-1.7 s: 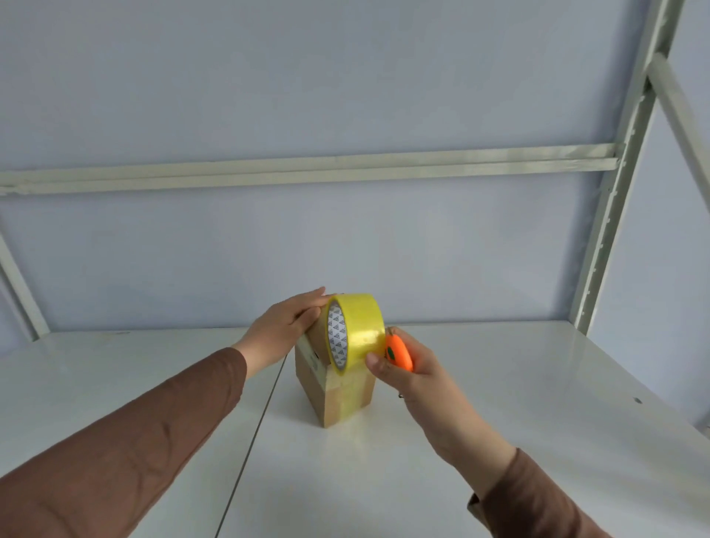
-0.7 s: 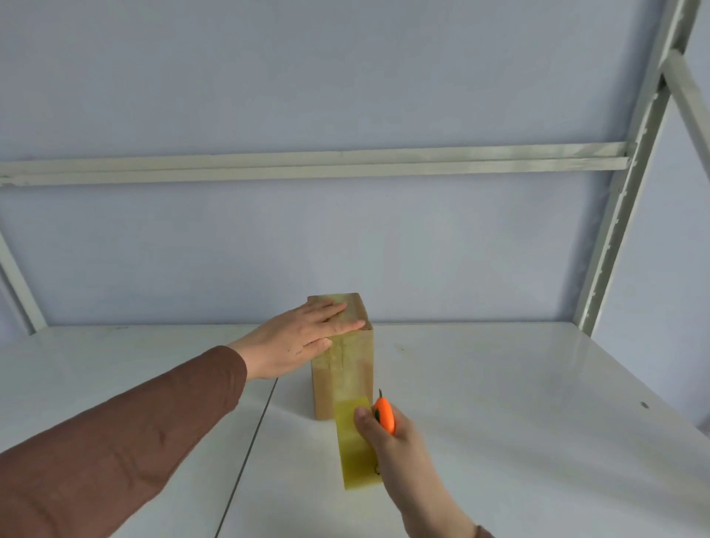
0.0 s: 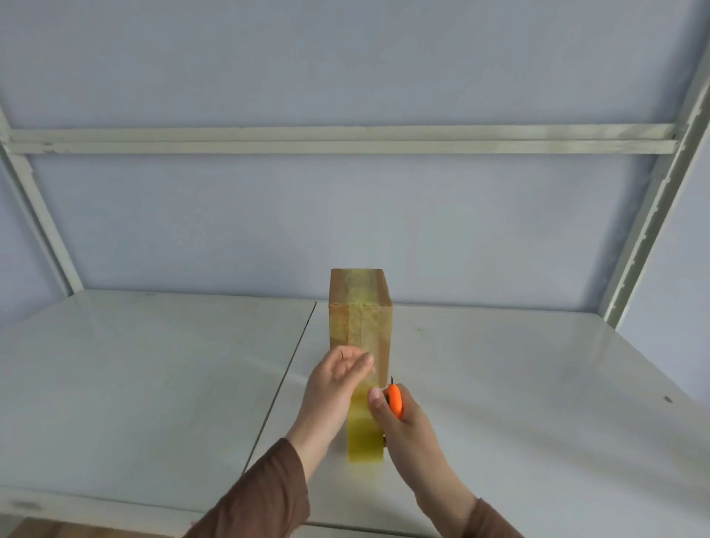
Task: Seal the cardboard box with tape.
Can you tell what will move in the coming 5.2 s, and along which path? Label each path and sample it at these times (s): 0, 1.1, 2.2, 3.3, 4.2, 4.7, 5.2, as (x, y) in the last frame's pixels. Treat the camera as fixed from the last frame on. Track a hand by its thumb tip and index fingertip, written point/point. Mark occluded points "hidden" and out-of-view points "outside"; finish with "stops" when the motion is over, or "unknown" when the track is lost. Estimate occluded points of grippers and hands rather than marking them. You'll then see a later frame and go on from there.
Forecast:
small taped cardboard box: (361, 327) (361, 327) (361, 327) (361, 327) (358, 332) (361, 320) (376, 367)
yellow tape roll: (365, 429) (358, 418) (233, 433) (214, 406) stops
small orange cutter: (394, 400) (404, 348) (290, 350) (246, 404) (252, 398) stops
left hand: (373, 354)/(370, 360) (362, 357)/(374, 374) (287, 367)/(283, 391) (236, 427)/(221, 344) (361, 301)/(355, 291) (363, 341)/(318, 288) (359, 322)/(342, 296)
right hand: (372, 385)/(386, 413) (407, 339)/(405, 339) (265, 361)/(295, 335) (259, 393)/(255, 383) (370, 301)/(373, 293) (374, 318)/(391, 290) (400, 330)/(426, 306)

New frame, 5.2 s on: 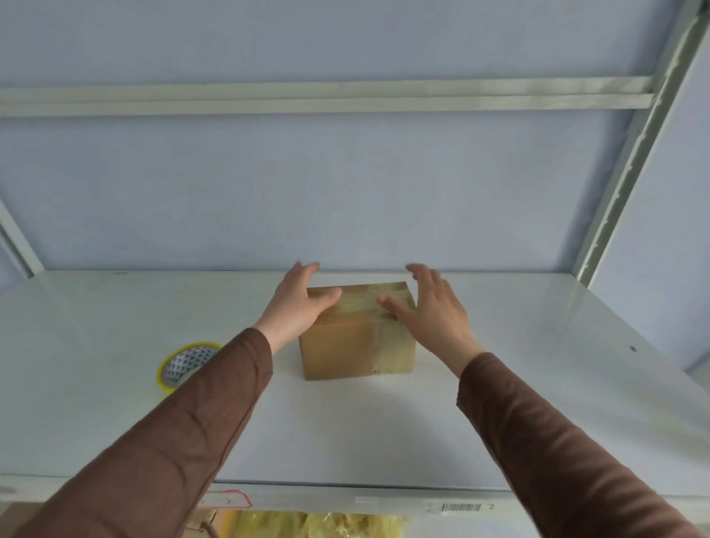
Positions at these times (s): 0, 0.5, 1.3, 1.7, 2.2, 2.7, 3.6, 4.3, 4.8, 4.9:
small taped cardboard box: (357, 332) (358, 340) (361, 346) (361, 347) (366, 346) (368, 342) (367, 336) (404, 340) (688, 464) outside
left hand: (339, 287)/(321, 262) (356, 328)/(354, 283) (323, 305)/(313, 305) (339, 311)/(328, 311) (355, 309)/(361, 282) (309, 278)/(310, 284) (330, 306)/(319, 310) (382, 320)/(376, 309) (637, 481)/(591, 390) outside
right hand: (380, 293)/(406, 269) (364, 337)/(359, 285) (392, 303)/(409, 291) (382, 310)/(391, 304) (383, 312)/(379, 279) (417, 268)/(407, 272) (390, 297)/(405, 284) (424, 329)/(417, 322) outside outside

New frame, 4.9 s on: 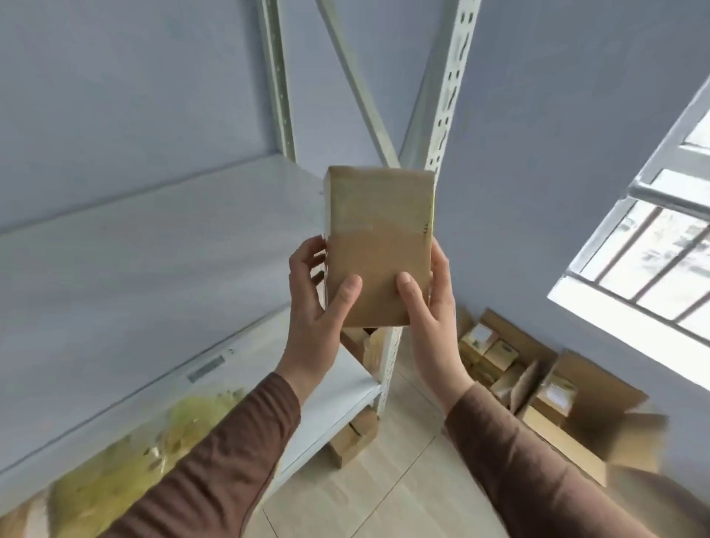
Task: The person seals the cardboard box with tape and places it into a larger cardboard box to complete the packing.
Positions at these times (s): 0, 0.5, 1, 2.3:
small taped cardboard box: (379, 246) (563, 293) (590, 329) (572, 393)
left hand: (355, 275)/(327, 237) (555, 304)/(529, 289) (585, 339)/(560, 322) (564, 393)/(554, 397)
right hand: (402, 272)/(422, 236) (577, 316)/(590, 303) (602, 341)/(612, 332) (584, 402)/(588, 403)

